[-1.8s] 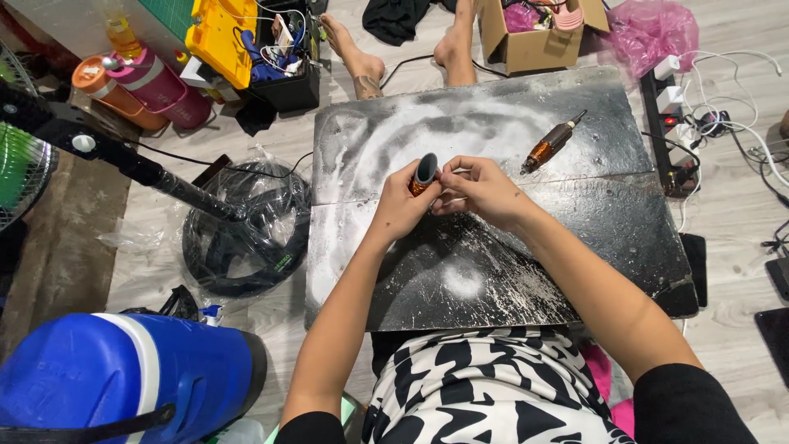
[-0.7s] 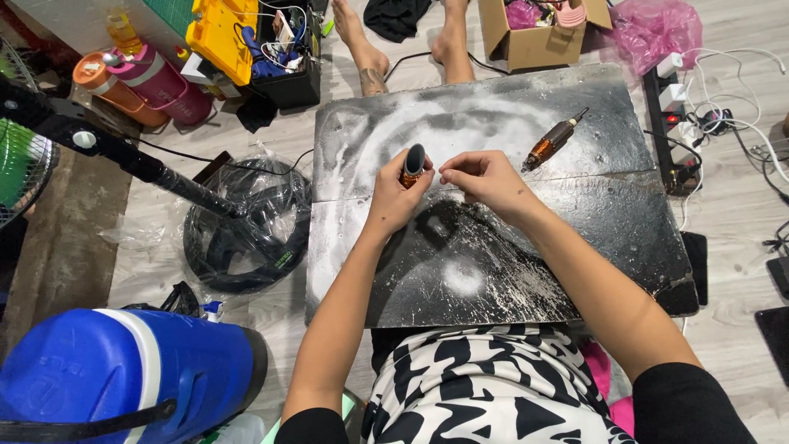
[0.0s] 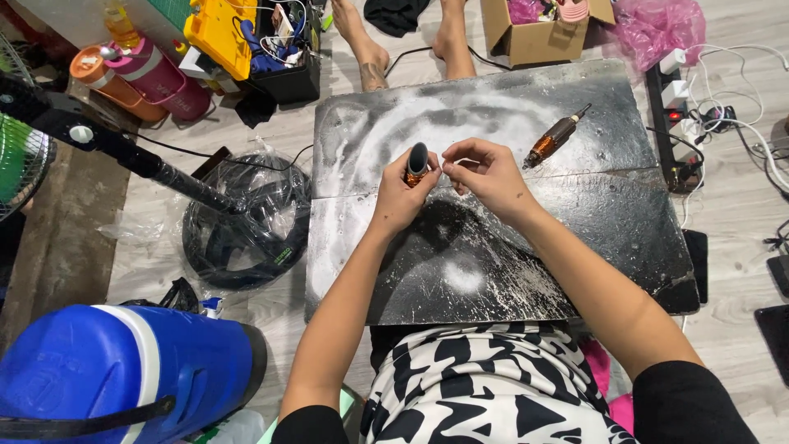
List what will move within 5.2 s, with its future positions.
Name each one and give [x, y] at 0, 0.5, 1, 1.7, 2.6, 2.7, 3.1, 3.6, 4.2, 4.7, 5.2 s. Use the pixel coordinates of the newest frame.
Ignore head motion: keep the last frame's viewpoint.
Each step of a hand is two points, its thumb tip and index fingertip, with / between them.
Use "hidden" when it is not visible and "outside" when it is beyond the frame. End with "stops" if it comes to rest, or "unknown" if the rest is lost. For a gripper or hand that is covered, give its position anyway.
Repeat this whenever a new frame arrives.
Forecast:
grey pipe wound with copper wire: [417, 170] [413, 176] [417, 172] [421, 181] [417, 187] [418, 188] [416, 194] [416, 169] [400, 167] [418, 177] [404, 173]
left hand: [436, 174]/[436, 170] [434, 169]/[430, 166] [444, 175]/[438, 172] [447, 176]/[437, 172] [445, 180]/[440, 175] [446, 182]/[441, 179] [444, 183]/[441, 178] [431, 163]/[429, 162] [424, 164]/[422, 166] [433, 181]/[431, 181] [421, 180]/[421, 179]
right hand: [448, 169]/[446, 155] [443, 171]/[443, 154] [449, 170]/[451, 165] [460, 164]/[453, 168] [459, 177]/[453, 176] [458, 178]/[454, 178] [453, 175]/[447, 173] [442, 173]/[443, 171] [463, 157]/[459, 153] [451, 182]/[446, 167] [444, 196]/[435, 176]

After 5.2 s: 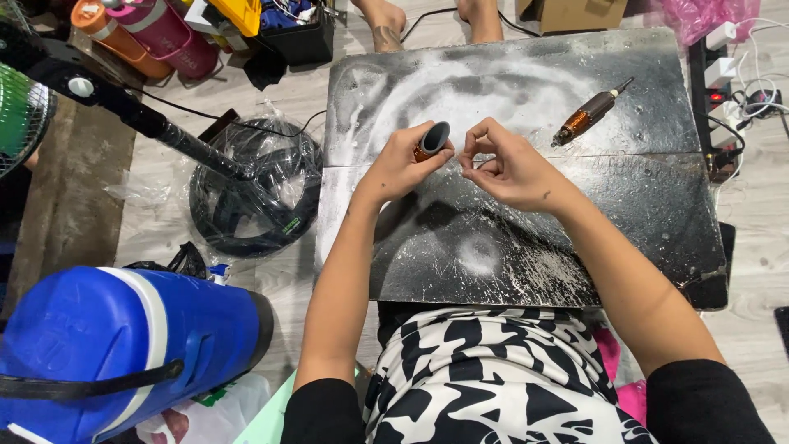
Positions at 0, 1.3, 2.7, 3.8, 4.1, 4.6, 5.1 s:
grey pipe wound with copper wire: [429, 146] [430, 143] [417, 154] [452, 164] [472, 173] [502, 147] [480, 170]
left hand: [446, 154]/[447, 153] [448, 152]/[448, 150] [442, 149]/[440, 147] [459, 143]/[468, 131] [466, 157]/[474, 138] [466, 141]/[464, 114] [468, 175]/[467, 144]
right hand: [470, 172]/[463, 150] [464, 161]/[464, 141] [470, 160]/[469, 126] [494, 128]/[494, 128] [496, 126]/[494, 127] [469, 146]/[462, 138] [517, 115]/[511, 118]

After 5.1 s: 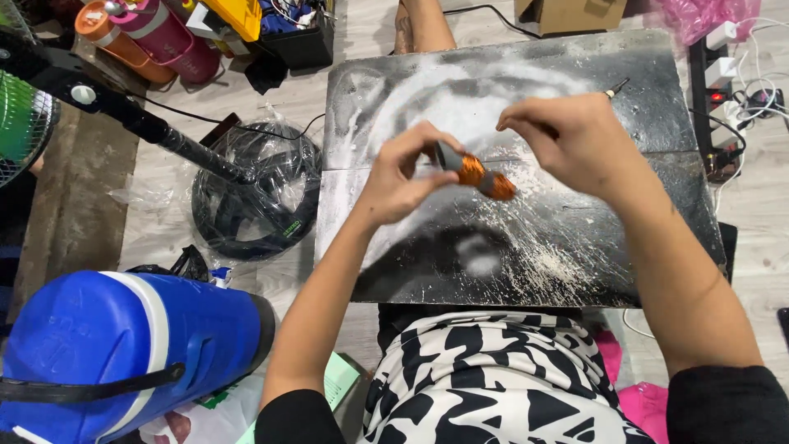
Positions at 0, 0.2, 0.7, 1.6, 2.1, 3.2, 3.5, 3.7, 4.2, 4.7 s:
grey pipe wound with copper wire: [476, 174] [506, 198] [490, 215] [460, 160] [491, 201] [473, 121] [456, 149] [454, 154] [451, 159] [449, 158]
left hand: [464, 178]/[462, 148] [472, 193]/[471, 158] [471, 217]/[476, 187] [465, 171]/[473, 147] [465, 179]/[476, 150] [501, 135]/[487, 96] [486, 119]/[468, 127] [476, 122]/[461, 125] [477, 157]/[465, 132] [472, 155]/[460, 129]
right hand: [511, 120]/[505, 122] [462, 163]/[446, 170] [510, 152]/[494, 155] [504, 185]/[490, 193] [497, 158]/[479, 172] [478, 156]/[472, 170] [483, 159]/[471, 160] [490, 156]/[481, 152] [493, 157]/[487, 154] [495, 157]/[492, 156]

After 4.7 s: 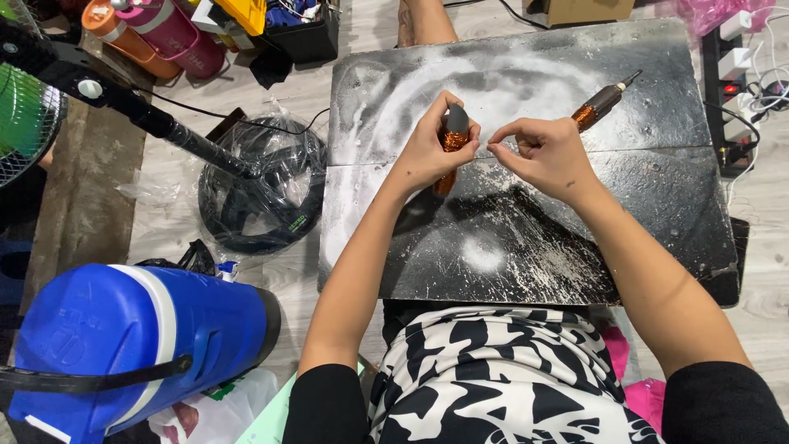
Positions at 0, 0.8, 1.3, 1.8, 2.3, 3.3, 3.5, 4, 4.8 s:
grey pipe wound with copper wire: [451, 148] [451, 148] [454, 146] [478, 162] [512, 147] [517, 163] [519, 112] [469, 134] [469, 144]
left hand: [475, 145]/[463, 118] [472, 135]/[463, 114] [460, 115]/[468, 109] [475, 129]/[481, 118] [471, 128]/[474, 104] [481, 146]/[482, 129] [470, 118]/[470, 114] [478, 114]/[473, 106] [494, 140]/[488, 80]
right hand: [499, 146]/[495, 145] [506, 139]/[499, 135] [507, 134]/[501, 135] [514, 127]/[508, 122] [488, 135]/[477, 144] [515, 134]/[498, 141] [495, 142]/[478, 154] [506, 148]/[495, 146] [508, 136]/[506, 131]

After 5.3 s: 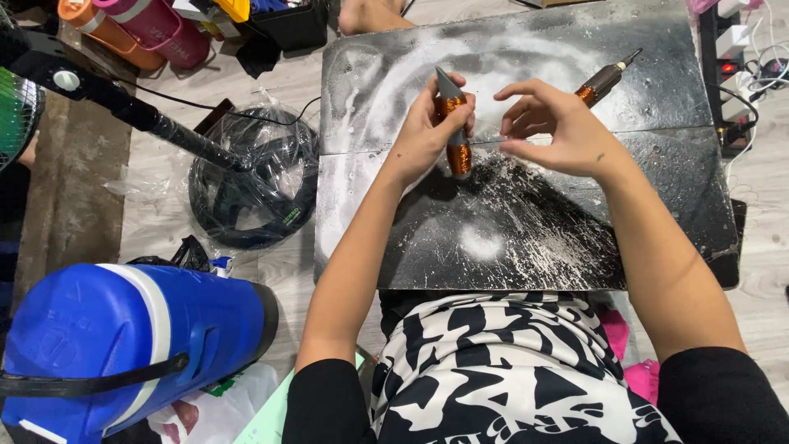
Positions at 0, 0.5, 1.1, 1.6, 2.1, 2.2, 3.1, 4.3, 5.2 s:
grey pipe wound with copper wire: [454, 125] [441, 116] [436, 115] [436, 115] [437, 114] [436, 114] [437, 117] [438, 123] [425, 119]
left hand: [470, 111]/[466, 79] [453, 95]/[445, 71] [446, 92]/[442, 67] [448, 94]/[443, 70] [447, 94]/[442, 68] [449, 95]/[443, 70] [448, 95]/[442, 71] [457, 109]/[454, 83] [445, 98]/[437, 81]
right hand: [504, 154]/[496, 101] [510, 147]/[507, 129] [511, 133]/[497, 134] [513, 142]/[501, 135] [511, 129]/[494, 134] [518, 114]/[493, 121] [498, 158]/[484, 158] [605, 51]/[596, 57] [567, 71]/[559, 67]

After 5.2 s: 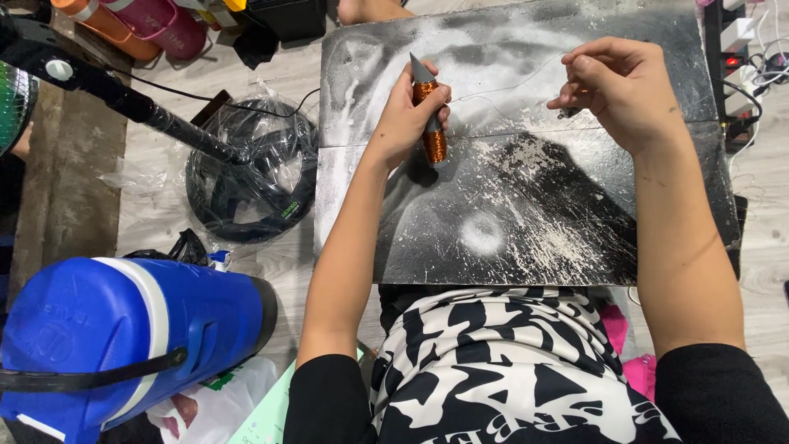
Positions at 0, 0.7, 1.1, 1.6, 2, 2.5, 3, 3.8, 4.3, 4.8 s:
grey pipe wound with copper wire: [428, 111] [423, 108] [426, 116] [426, 119] [426, 120] [430, 121] [443, 126] [439, 120] [445, 123] [450, 126]
left hand: [448, 90]/[440, 72] [441, 84]/[433, 68] [445, 93]/[435, 75] [444, 97]/[432, 79] [443, 100]/[433, 81] [445, 102]/[436, 85] [460, 104]/[452, 85] [454, 96]/[445, 79] [465, 107]/[457, 87] [472, 115]/[465, 93]
right hand: [574, 62]/[566, 57] [552, 86]/[552, 71] [557, 72]/[560, 40] [548, 81]/[548, 53] [543, 84]/[539, 62] [578, 68]/[553, 40] [483, 127]/[482, 117] [518, 123]/[480, 85] [493, 109]/[495, 100] [498, 105]/[498, 105]

